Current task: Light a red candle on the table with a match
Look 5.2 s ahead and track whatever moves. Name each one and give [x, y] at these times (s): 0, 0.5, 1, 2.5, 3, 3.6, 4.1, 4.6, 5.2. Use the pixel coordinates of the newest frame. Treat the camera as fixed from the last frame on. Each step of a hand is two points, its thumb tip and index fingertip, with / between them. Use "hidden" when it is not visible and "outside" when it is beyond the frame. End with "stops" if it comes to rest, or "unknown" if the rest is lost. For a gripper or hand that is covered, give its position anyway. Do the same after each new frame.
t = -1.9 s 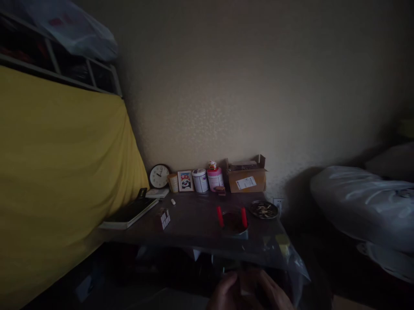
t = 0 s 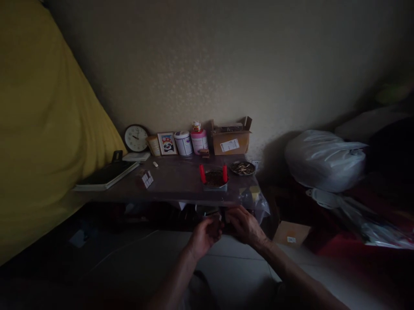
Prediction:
small matchbox: [214, 227] [217, 238] [218, 242] [217, 245] [216, 242] [217, 248] [216, 243] [218, 244] [214, 233]
left hand: [213, 219]/[217, 216] [221, 228]/[226, 224] [222, 235]/[229, 230] [223, 237]/[229, 227] [221, 232]/[226, 223] [224, 238]/[231, 232] [223, 233]/[229, 227] [225, 232]/[230, 233] [217, 223]/[222, 220]
right hand: [230, 217]/[227, 217] [226, 225]/[222, 227] [227, 233]/[221, 232] [226, 235]/[224, 238] [227, 228]/[225, 230] [227, 240]/[222, 240] [230, 233]/[230, 234] [231, 232]/[229, 234] [233, 212]/[236, 214]

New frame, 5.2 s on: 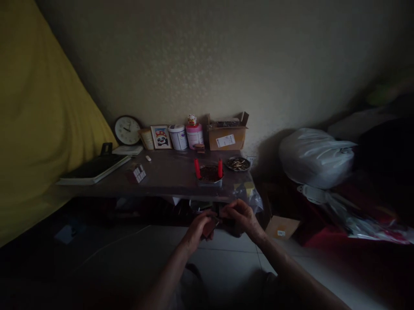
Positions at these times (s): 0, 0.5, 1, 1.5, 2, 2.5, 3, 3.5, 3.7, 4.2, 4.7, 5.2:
small matchbox: [208, 227] [207, 225] [212, 217] [212, 213] [210, 211] [213, 213] [212, 210] [212, 201] [208, 203] [216, 201] [210, 200] [208, 202]
wooden match: [220, 217] [220, 214] [221, 212] [221, 209] [226, 203] [219, 211] [219, 208] [230, 198] [241, 191] [227, 200] [240, 189] [248, 184]
left hand: [211, 218]/[216, 215] [208, 214]/[209, 218] [212, 213]/[215, 210] [211, 213]/[213, 207] [210, 211]/[211, 207] [212, 212]/[213, 208] [211, 210]/[213, 206] [211, 201]/[211, 197] [207, 204]/[208, 201] [214, 201]/[217, 199] [209, 201]/[211, 199] [207, 201]/[207, 202]
right hand: [228, 207]/[230, 210] [209, 237]/[208, 223] [217, 217]/[216, 213] [227, 207]/[226, 206] [233, 202]/[232, 201] [225, 210]/[220, 210] [227, 205]/[224, 206] [234, 198]/[229, 199] [243, 191]/[241, 191] [236, 200]/[230, 199] [248, 191]/[244, 191] [256, 185]/[251, 188]

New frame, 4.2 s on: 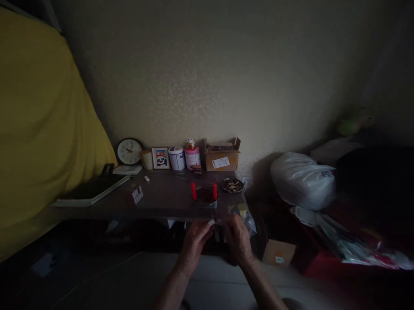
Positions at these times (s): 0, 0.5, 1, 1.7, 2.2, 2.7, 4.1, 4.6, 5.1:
small matchbox: [210, 224] [203, 223] [202, 225] stops
wooden match: [219, 223] [232, 211] [238, 206] [229, 197] [223, 188] [218, 183] [217, 182] [246, 173] [246, 185]
left hand: [208, 224]/[210, 221] [203, 223]/[205, 221] [202, 223]/[201, 224] [196, 224]/[197, 223] [197, 223]/[197, 225] stops
right hand: [227, 223]/[222, 222] [238, 213]/[235, 213] [245, 208]/[242, 210] [233, 198]/[231, 200] [227, 187]/[226, 188] [222, 183]/[223, 184] [222, 183]/[222, 185] [247, 177]/[244, 179] [254, 186]/[255, 188]

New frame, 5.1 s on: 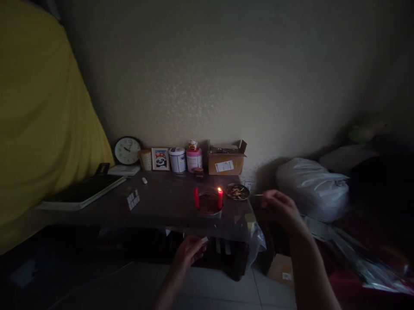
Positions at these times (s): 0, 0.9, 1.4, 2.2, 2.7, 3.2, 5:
small matchbox: [203, 240] [207, 251] [211, 253] [211, 264] [210, 265] [211, 265] hidden
wooden match: [259, 195] [230, 187] hidden hidden hidden hidden hidden
left hand: [202, 240]/[201, 241] [211, 248]/[207, 253] [215, 256]/[212, 255] [212, 272]/[217, 261] [209, 276]/[217, 262] [209, 277]/[217, 263] unknown
right hand: [269, 197]/[269, 200] [235, 186]/[234, 186] [228, 238]/[226, 241] [215, 271]/[213, 271] stops

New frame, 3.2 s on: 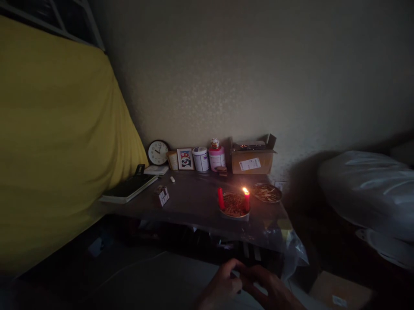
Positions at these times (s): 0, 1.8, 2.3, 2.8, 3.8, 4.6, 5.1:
small matchbox: [239, 273] hidden hidden [243, 272] [239, 269] [240, 291] [240, 298]

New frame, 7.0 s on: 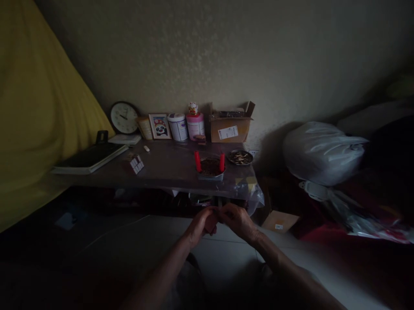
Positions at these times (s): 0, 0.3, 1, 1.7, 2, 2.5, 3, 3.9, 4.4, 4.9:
small matchbox: [211, 223] [211, 222] [210, 219] [207, 218] [209, 219] [215, 210] [213, 206] [216, 205] [214, 204] [213, 203]
wooden match: hidden hidden [220, 209] hidden hidden hidden [224, 199] stops
left hand: [213, 210]/[219, 209] [214, 210]/[220, 210] [211, 208]/[216, 205] [208, 204]/[208, 212] [211, 207]/[210, 212] [216, 209]/[218, 203] [213, 206]/[214, 204] stops
right hand: [221, 213]/[220, 217] [219, 213]/[218, 217] [224, 204]/[225, 208] [211, 228]/[209, 212] [211, 225]/[208, 214] [219, 209]/[220, 205] [229, 201]/[226, 200] [226, 203]/[221, 201] [227, 202]/[223, 202] [229, 201]/[225, 200]

